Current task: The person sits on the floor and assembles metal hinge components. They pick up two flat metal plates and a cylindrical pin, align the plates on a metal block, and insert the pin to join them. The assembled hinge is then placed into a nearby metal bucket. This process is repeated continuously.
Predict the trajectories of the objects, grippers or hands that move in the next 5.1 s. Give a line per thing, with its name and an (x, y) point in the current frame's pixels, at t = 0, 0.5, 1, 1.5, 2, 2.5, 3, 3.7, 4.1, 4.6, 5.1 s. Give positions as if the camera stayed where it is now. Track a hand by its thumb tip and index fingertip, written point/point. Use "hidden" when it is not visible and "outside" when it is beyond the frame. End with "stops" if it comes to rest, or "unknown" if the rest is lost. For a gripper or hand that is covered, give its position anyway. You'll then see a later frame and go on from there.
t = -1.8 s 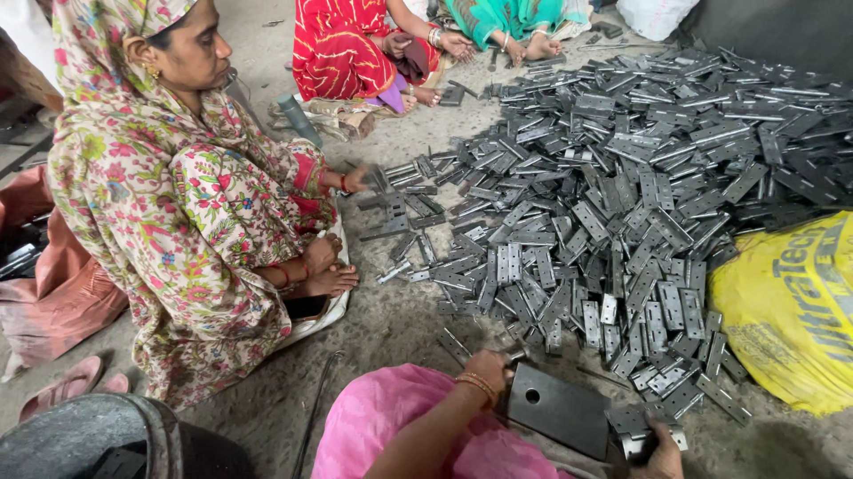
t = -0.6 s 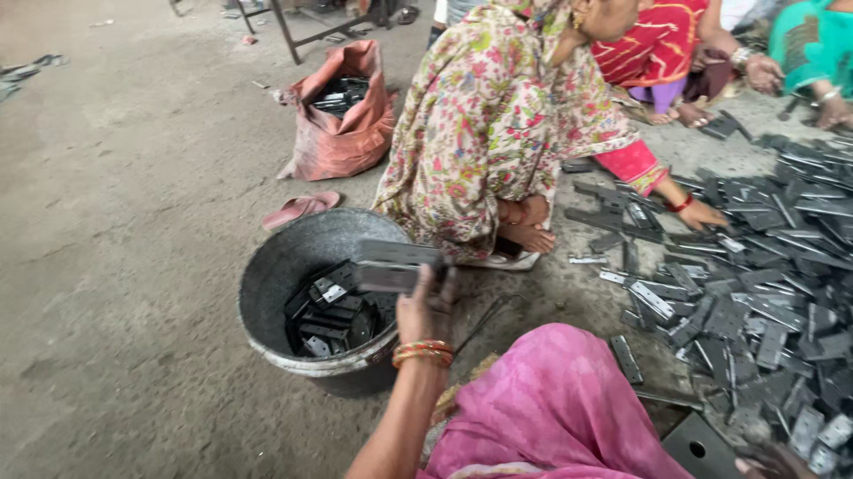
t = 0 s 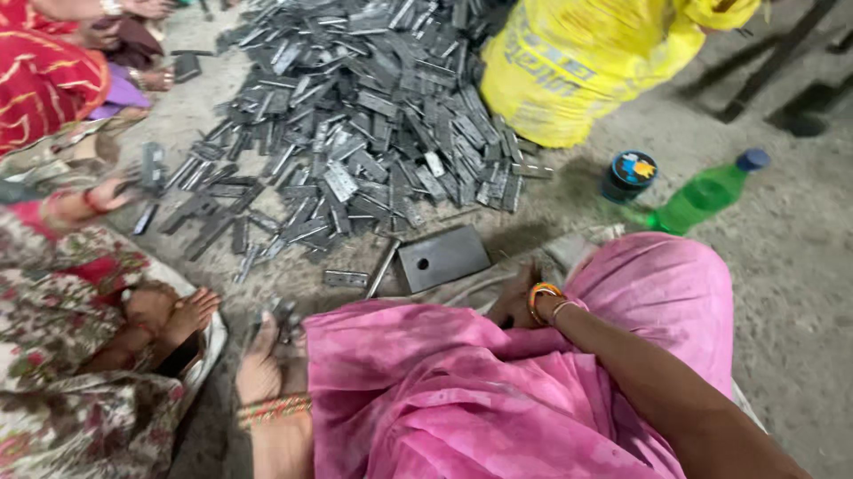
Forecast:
bunch of steel hinges: (532, 170) (532, 170) (532, 170) (538, 165) (486, 210) (470, 247) (502, 232) (498, 245) (485, 251) (550, 204) (544, 213)
left hand: (266, 317)/(282, 309) (461, 255)/(463, 253) (515, 202)/(517, 190) (539, 171)/(542, 161) (492, 209)/(488, 204) (464, 259)/(466, 243) (489, 248)/(489, 233) (491, 262)/(485, 256) (469, 253)/(458, 251) (503, 206)/(499, 195) (510, 199)/(506, 192)
right hand: (517, 324)/(509, 314) (496, 297)/(488, 288) (577, 184)/(580, 176) (576, 180)/(581, 169) (575, 182)/(579, 170) (522, 212)/(524, 200) (496, 223)/(492, 232) (507, 228)/(499, 237) (504, 230)/(503, 236) (553, 202)/(561, 204) (549, 219)/(566, 215)

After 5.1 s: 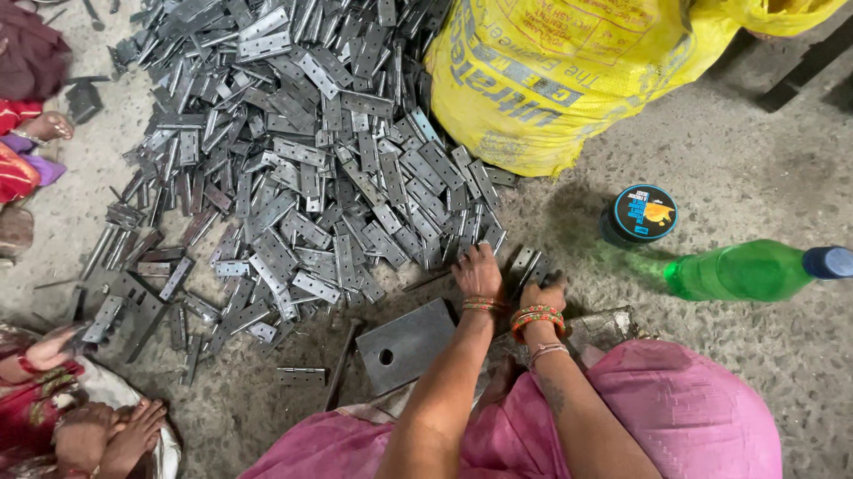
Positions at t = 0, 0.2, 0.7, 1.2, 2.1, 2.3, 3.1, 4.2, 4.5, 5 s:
steel hinge: hidden hidden hidden (431, 305) (475, 315) (468, 324) (431, 335) (454, 308) (532, 283) hidden
left hand: (486, 252)/(480, 244) (486, 258)/(481, 247) (493, 275)/(486, 265) (442, 307)/(445, 291) (470, 319)/(462, 317) (463, 327)/(456, 315) (439, 332)/(438, 322) (452, 314)/(442, 320) (482, 268)/(474, 265) (473, 267)/(458, 245)
right hand: (537, 274)/(559, 265) (540, 267)/(567, 258) (609, 256)/(613, 237) (524, 286)/(521, 269) (477, 294)/(472, 285) (476, 302)/(473, 291) (457, 322)/(448, 300) (572, 242)/(571, 222) (566, 243)/(562, 225) (573, 237)/(569, 221)

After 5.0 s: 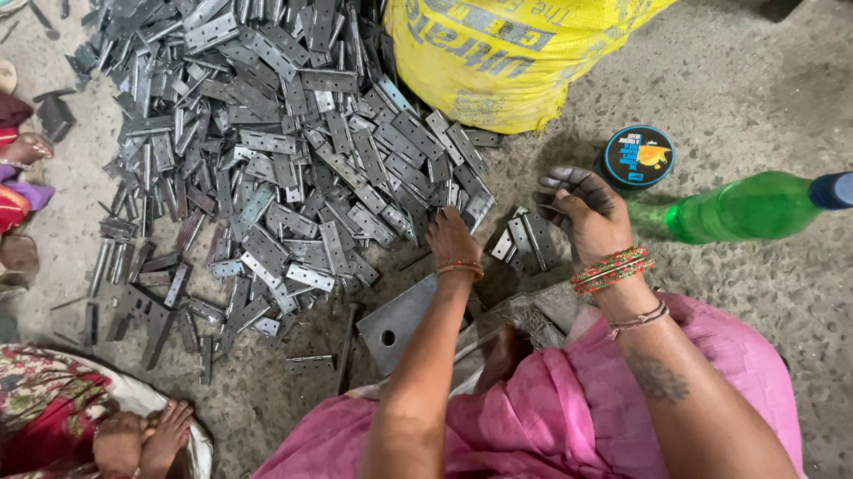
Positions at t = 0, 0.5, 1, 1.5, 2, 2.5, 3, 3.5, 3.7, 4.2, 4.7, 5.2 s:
steel hinge: (472, 210) (454, 230) (470, 271) (463, 276) (467, 274) (464, 281) hidden hidden hidden hidden hidden hidden
steel hinge: hidden hidden hidden hidden hidden hidden (463, 219) (463, 228) (461, 249) (421, 267) (482, 254) (482, 263)
left hand: (468, 234)/(450, 213) (456, 257)/(445, 242) (465, 295)/(453, 280) (470, 283)/(465, 285) (447, 279)/(457, 283) (483, 293)/(473, 278) (473, 241)/(459, 232) (478, 250)/(452, 235) (466, 253)/(458, 251) (422, 287)/(412, 273) (489, 275)/(474, 272) (475, 264)/(470, 258)
right hand: (562, 192)/(557, 175) (537, 208)/(527, 191) (470, 256)/(484, 237) (471, 255)/(477, 237) (481, 263)/(466, 238) (484, 265)/(462, 243) (530, 217)/(521, 189) (539, 210)/(531, 180) (530, 216)/(519, 188) (530, 209)/(520, 187) (481, 246)/(496, 232) (486, 251)/(480, 230)

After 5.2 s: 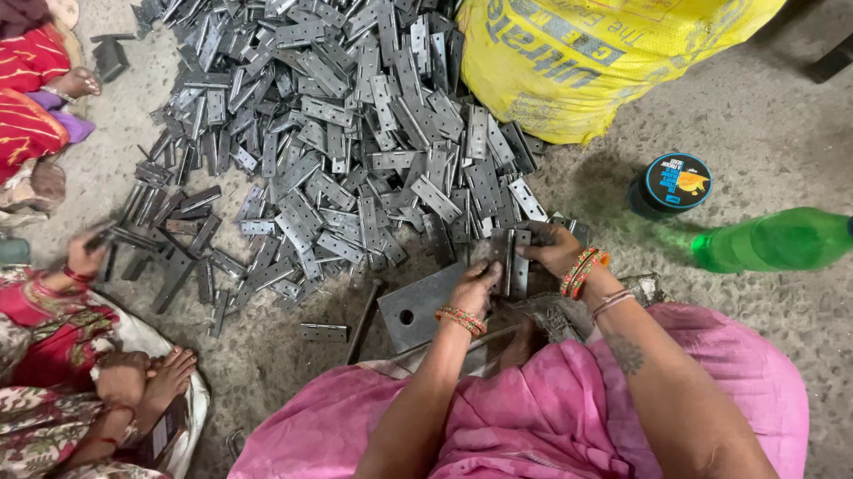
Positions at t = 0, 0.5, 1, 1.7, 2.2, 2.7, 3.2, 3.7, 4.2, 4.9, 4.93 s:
bunch of steel hinges: (565, 232) (552, 247) (557, 246) (549, 242) (551, 237) (545, 240) (549, 231) (543, 245) (428, 276) (403, 317) (403, 313)
steel hinge: hidden hidden hidden (398, 136) (407, 145) (482, 207) (530, 231) hidden hidden hidden hidden
left hand: (500, 262)/(492, 257) (448, 223)/(434, 219) (433, 137)/(440, 120) (403, 150)/(392, 141) (402, 156)/(386, 145) (471, 202)/(469, 192) (520, 254)/(515, 230) (539, 250)/(504, 213) (454, 281)/(422, 253) (446, 292)/(422, 279) (447, 292)/(423, 279)
right hand: (514, 250)/(510, 230) (567, 235)/(565, 213) (554, 256)/(594, 233) (533, 263)/(587, 244) (527, 254)/(572, 239) (535, 244)/(565, 245) (532, 236)/(558, 232) (545, 227)/(564, 216) (457, 266)/(464, 234) (443, 285)/(450, 273) (444, 286)/(451, 271)

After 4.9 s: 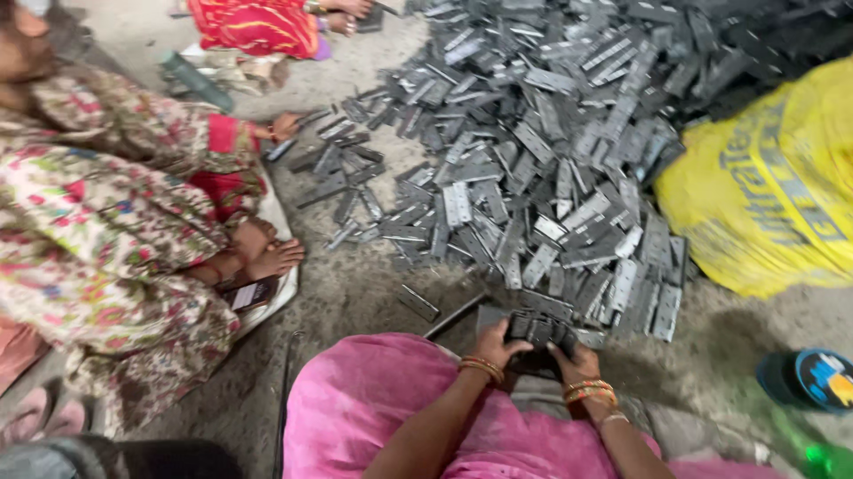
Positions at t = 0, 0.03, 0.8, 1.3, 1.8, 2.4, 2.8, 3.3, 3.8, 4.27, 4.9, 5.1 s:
bunch of steel hinges: (538, 335) (541, 331) (336, 334) hidden hidden hidden hidden hidden hidden hidden hidden hidden
small bunch of steel hinges: hidden hidden hidden (573, 338) (573, 338) (595, 366) (589, 339) (550, 359) (610, 371) (607, 373) (644, 371) (670, 379)
left hand: (538, 344)/(516, 321) (539, 344)/(516, 321) (335, 357)/(321, 324) outside/(110, 470) (311, 322)/(310, 320) (586, 341)/(589, 333) (577, 341)/(586, 333) (529, 349)/(539, 332) (588, 369)/(599, 352) (588, 375)/(592, 367) (603, 327)/(590, 315) (624, 302)/(606, 280)
right hand: (539, 337)/(547, 331) (540, 337)/(549, 330) (360, 341)/(368, 294) (342, 457)/(324, 414) (700, 364)/(701, 358) (665, 360)/(666, 351) (659, 356)/(659, 345) (620, 355)/(624, 343) (617, 346)/(619, 349) (620, 355)/(615, 358) (661, 363)/(662, 374) (660, 365)/(675, 381)

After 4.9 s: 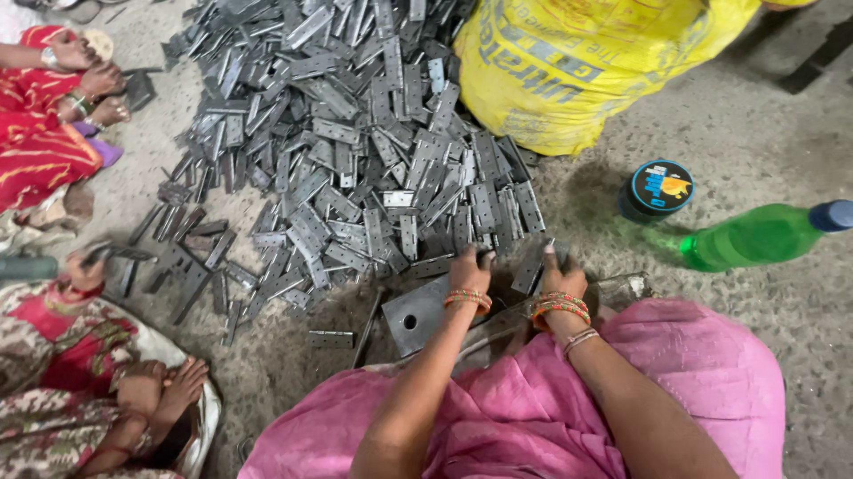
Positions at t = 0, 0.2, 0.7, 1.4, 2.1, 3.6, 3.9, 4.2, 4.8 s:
small bunch of steel hinges: (536, 267) (559, 260) (564, 252) (566, 255) (455, 285) (374, 345) outside hidden hidden
steel hinge: hidden hidden hidden (530, 248) (530, 248) (530, 248) (524, 242) (520, 244) (486, 289)
left hand: (493, 247)/(481, 242) (499, 213)/(475, 203) (531, 231)/(477, 203) (510, 231)/(503, 220) (451, 302)/(447, 286) (389, 340)/(397, 335) outside outside (457, 334)/(433, 307)
right hand: (550, 248)/(559, 255) (552, 249)/(572, 254) (558, 253)/(574, 257) (564, 256)/(581, 259) (441, 280)/(462, 278) (471, 255)/(475, 262) (525, 233)/(537, 217) (526, 247)/(530, 226) (481, 271)/(487, 262)

